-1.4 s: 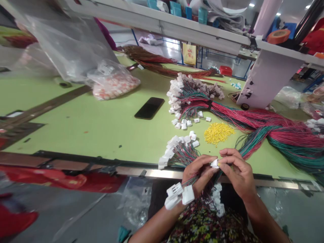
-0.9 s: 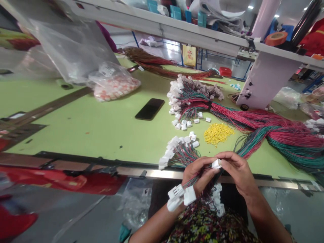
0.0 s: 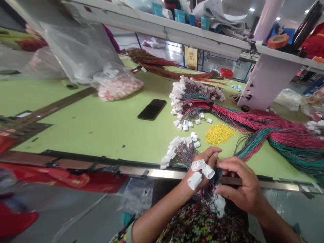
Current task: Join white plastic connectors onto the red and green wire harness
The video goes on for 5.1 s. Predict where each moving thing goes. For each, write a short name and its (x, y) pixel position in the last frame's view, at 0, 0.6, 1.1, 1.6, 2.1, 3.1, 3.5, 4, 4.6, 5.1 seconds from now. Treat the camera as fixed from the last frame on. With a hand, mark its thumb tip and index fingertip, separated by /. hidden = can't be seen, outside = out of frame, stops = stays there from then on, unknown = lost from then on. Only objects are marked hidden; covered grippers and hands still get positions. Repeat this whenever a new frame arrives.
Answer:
white plastic connector: (208, 171) (221, 175) (206, 153) (207, 154) (207, 154) (206, 154) (207, 156) (212, 161) (213, 163) (214, 165)
white plastic connector: (198, 165) (219, 187) (186, 160) (184, 156) (184, 157) (184, 158) (185, 161) (189, 172) (192, 176) (194, 178)
white plastic connector: (194, 180) (184, 199) (169, 177) (173, 178) (174, 181) (173, 181) (172, 183) (168, 185) (170, 191) (171, 193)
small yellow insert: hidden hidden hidden hidden hidden hidden (216, 154) (217, 160) (216, 162) hidden
left hand: (222, 156)/(223, 154) (219, 179)/(227, 173) (206, 155)/(208, 151) (208, 156)/(208, 152) (207, 156)/(208, 153) (208, 156)/(208, 154) (209, 159)/(208, 155) (213, 165)/(214, 159) (214, 167)/(216, 160) (216, 168)/(219, 162)
right hand: (214, 188)/(216, 170) (226, 182)/(220, 175) (220, 148)/(216, 150) (217, 146)/(215, 149) (223, 149)/(221, 150) (218, 153)/(213, 155) (216, 153)/(215, 156) (221, 163)/(216, 164) (220, 163)/(216, 165) (217, 163)/(218, 161)

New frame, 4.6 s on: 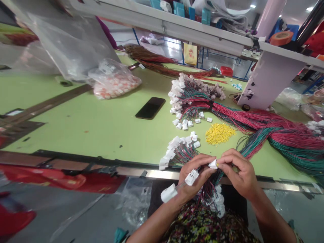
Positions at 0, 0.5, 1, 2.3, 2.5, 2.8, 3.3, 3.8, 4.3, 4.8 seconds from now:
white plastic connector: (213, 164) (215, 166) (223, 164) hidden hidden hidden hidden hidden hidden hidden
white plastic connector: (192, 178) (194, 179) (195, 165) (217, 168) (211, 161) (209, 158) (210, 158) (212, 159) (203, 155) (202, 153)
white plastic connector: (169, 193) (170, 196) (170, 195) (200, 209) (187, 197) (183, 189) (175, 178) (178, 182) (169, 179) (168, 175)
left hand: (215, 168)/(217, 161) (216, 170)/(219, 163) (210, 160)/(217, 157) (216, 171)/(218, 163) (212, 165)/(214, 158) (211, 163)/(212, 156) (212, 162)/(213, 158) (214, 163)/(213, 159) (205, 157)/(205, 153) (205, 155)/(205, 151)
right hand: (221, 164)/(216, 166) (218, 164)/(219, 162) (225, 170)/(224, 165) (218, 167)/(220, 165) (221, 150)/(219, 151) (217, 146)/(215, 149) (218, 155)/(218, 155) (218, 156)/(217, 158) (222, 152)/(220, 153) (224, 146)/(220, 147)

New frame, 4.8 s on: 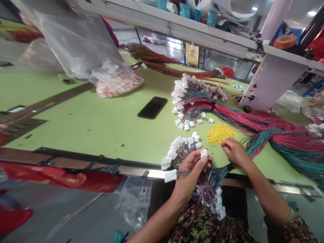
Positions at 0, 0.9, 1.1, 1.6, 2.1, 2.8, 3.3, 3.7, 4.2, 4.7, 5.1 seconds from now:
white plastic connector: (204, 154) (207, 154) (207, 154) (208, 155) (208, 155) (213, 160) (217, 165) (217, 165) (219, 167) (218, 165) (230, 189)
white plastic connector: (171, 175) (173, 174) (173, 174) (173, 174) (173, 174) (176, 181) (180, 192) (182, 194) (184, 202) (190, 201) (176, 165)
small yellow insert: hidden hidden hidden hidden (219, 151) (220, 160) (220, 165) (220, 165) (221, 167) hidden hidden
left hand: (207, 156)/(207, 152) (210, 157)/(210, 154) (210, 157)/(210, 154) (211, 158)/(210, 156) (211, 158)/(210, 156) (214, 165)/(215, 158) (216, 168)/(221, 161) (216, 168)/(222, 161) (217, 170)/(224, 163) (217, 169)/(223, 162) (206, 150)/(212, 150)
right hand: (225, 148)/(222, 148) (222, 152)/(218, 150) (223, 152)/(220, 149) (220, 149)/(219, 152) (220, 152)/(219, 152) (223, 160)/(219, 161) (225, 169)/(217, 166) (225, 168)/(218, 168) (221, 167)/(221, 163) (221, 163)/(221, 163) (228, 192)/(223, 193)

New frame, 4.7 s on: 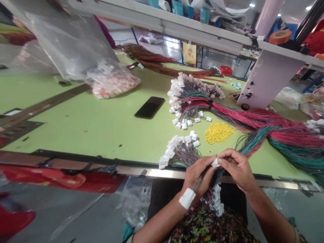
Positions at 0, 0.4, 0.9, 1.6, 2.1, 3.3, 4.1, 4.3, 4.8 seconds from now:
white plastic connector: (216, 163) (228, 186) hidden hidden hidden hidden hidden hidden hidden
white plastic connector: (187, 198) (173, 163) (211, 169) (220, 167) (216, 162) (214, 158) (210, 155) (210, 156) (213, 158)
left hand: (215, 167)/(220, 159) (203, 148)/(209, 147) (216, 161)/(220, 154) (223, 174)/(225, 170) (220, 163)/(221, 164) (215, 160)/(218, 155) (213, 156)/(214, 157) (214, 156)/(215, 156) (214, 163)/(215, 155)
right hand: (218, 161)/(219, 160) (226, 189)/(221, 190) (216, 180)/(218, 166) (231, 157)/(225, 151) (229, 145)/(222, 142) (222, 156)/(222, 159) (220, 159)/(215, 158) (219, 159)/(215, 159) (222, 159)/(219, 159)

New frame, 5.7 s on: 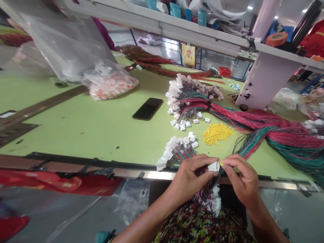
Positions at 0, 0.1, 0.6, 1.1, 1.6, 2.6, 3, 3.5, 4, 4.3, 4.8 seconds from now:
red and green wire harness bundle: (214, 180) (214, 180) (214, 181) (214, 181) (214, 181) (212, 175) (205, 172) (204, 171) (202, 182) (205, 186) (206, 181)
left hand: (218, 171)/(222, 163) (216, 168)/(219, 160) (215, 168)/(219, 162) (214, 170)/(220, 163) (215, 169)/(220, 163) (204, 193)/(211, 182) (181, 179)/(183, 175) (191, 173)/(198, 173) (205, 160)/(207, 158) (206, 158)/(209, 165) (206, 159)/(203, 152)
right hand: (225, 166)/(220, 166) (226, 165)/(220, 165) (224, 169)/(217, 167) (221, 169)/(217, 168) (220, 167)/(219, 166) (235, 204)/(236, 207) (196, 174)/(202, 155) (201, 174)/(198, 163) (206, 190)/(198, 183) (218, 171)/(219, 169) (212, 163)/(211, 159)

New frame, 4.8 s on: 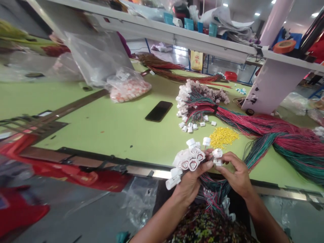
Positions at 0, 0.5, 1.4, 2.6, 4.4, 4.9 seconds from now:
red and green wire harness bundle: (212, 184) (211, 184) (216, 184) (214, 187) (217, 192) (217, 190)
white plastic connector: (218, 162) (214, 171) (212, 155) (215, 166) (229, 210) hidden
white plastic connector: hidden hidden hidden (209, 160) (217, 163) (221, 170)
left hand: (212, 162)/(209, 154) (212, 151)/(206, 165) (214, 157)/(210, 160) (213, 166)/(209, 167) (213, 167)/(212, 167) (216, 172)/(214, 176)
right hand: (218, 166)/(217, 163) (215, 175)/(212, 169) (226, 156)/(225, 156) (223, 167)/(216, 166) (229, 211)/(226, 215) (225, 174)/(221, 169)

